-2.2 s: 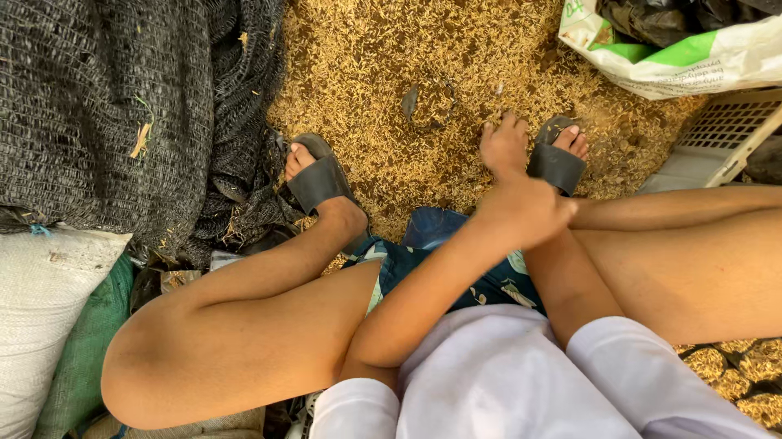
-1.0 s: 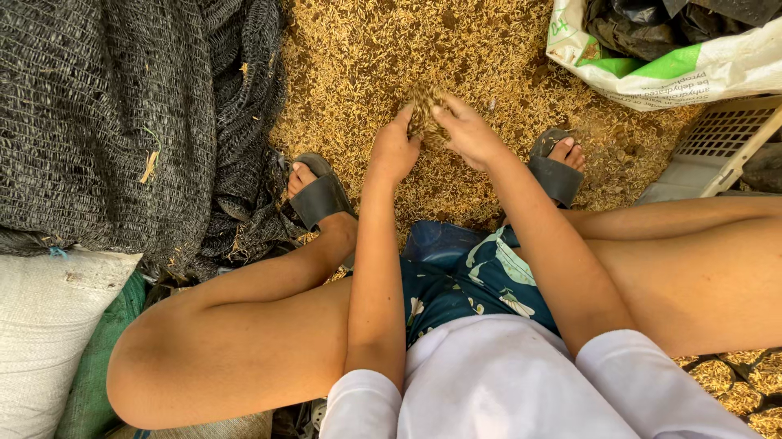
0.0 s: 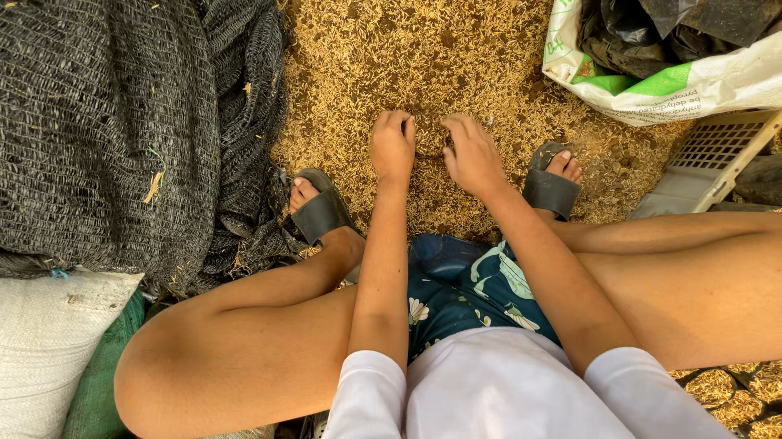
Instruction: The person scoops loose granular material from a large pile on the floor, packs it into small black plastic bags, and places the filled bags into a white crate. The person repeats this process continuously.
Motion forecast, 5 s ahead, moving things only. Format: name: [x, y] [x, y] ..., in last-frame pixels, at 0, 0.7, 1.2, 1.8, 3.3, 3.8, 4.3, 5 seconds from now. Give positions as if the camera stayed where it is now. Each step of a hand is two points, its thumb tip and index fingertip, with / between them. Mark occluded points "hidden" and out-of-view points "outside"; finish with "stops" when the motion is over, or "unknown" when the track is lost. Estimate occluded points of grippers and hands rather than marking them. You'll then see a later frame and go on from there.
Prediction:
left hand: [410, 119]/[407, 118] [413, 133]/[401, 120] [409, 129]/[405, 118] [428, 149]/[398, 152] [420, 150]/[431, 161] [440, 153]/[452, 167] [420, 150]/[432, 171] [414, 143]/[413, 152]
right hand: [444, 155]/[439, 130] [480, 124]/[487, 104] [478, 85]/[485, 51] [459, 140]/[456, 119] [442, 144]/[412, 126] [442, 151]/[437, 152] [436, 145]/[430, 151] [444, 164]/[417, 142]

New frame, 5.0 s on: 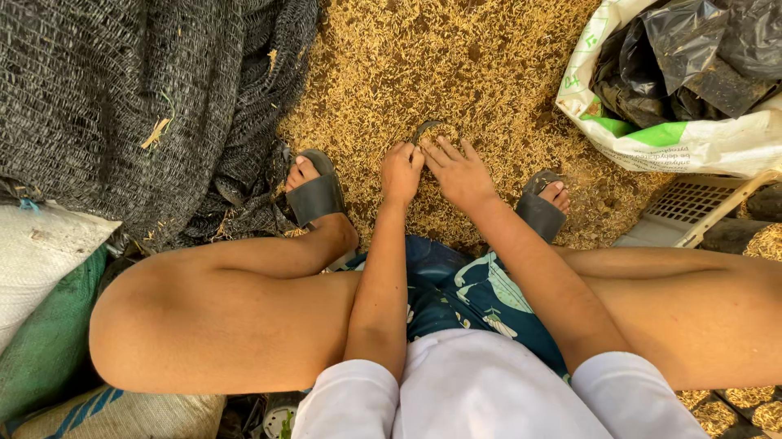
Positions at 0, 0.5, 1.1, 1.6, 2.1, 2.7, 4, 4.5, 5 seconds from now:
small black plastic bag of husk mix: [436, 137] [439, 137] [447, 125] [453, 145] [445, 153] stops
small pale twig: hidden hidden hidden hidden [408, 144] [425, 138] [358, 116] [419, 97] hidden
left hand: [419, 147]/[415, 156] [417, 135]/[413, 153] [414, 121]/[420, 114] [429, 128]/[429, 111] [397, 129]/[397, 130] [415, 140]/[421, 133] [352, 120]/[350, 108] [395, 110]/[404, 104] [446, 150]/[425, 115]
right hand: [443, 173]/[422, 146] [453, 171]/[429, 134] [445, 158]/[425, 124] [436, 198]/[442, 175] [436, 153]/[436, 135] [432, 141]/[433, 135] [436, 138]/[433, 134] [421, 142]/[411, 122] [685, 88]/[721, 81]

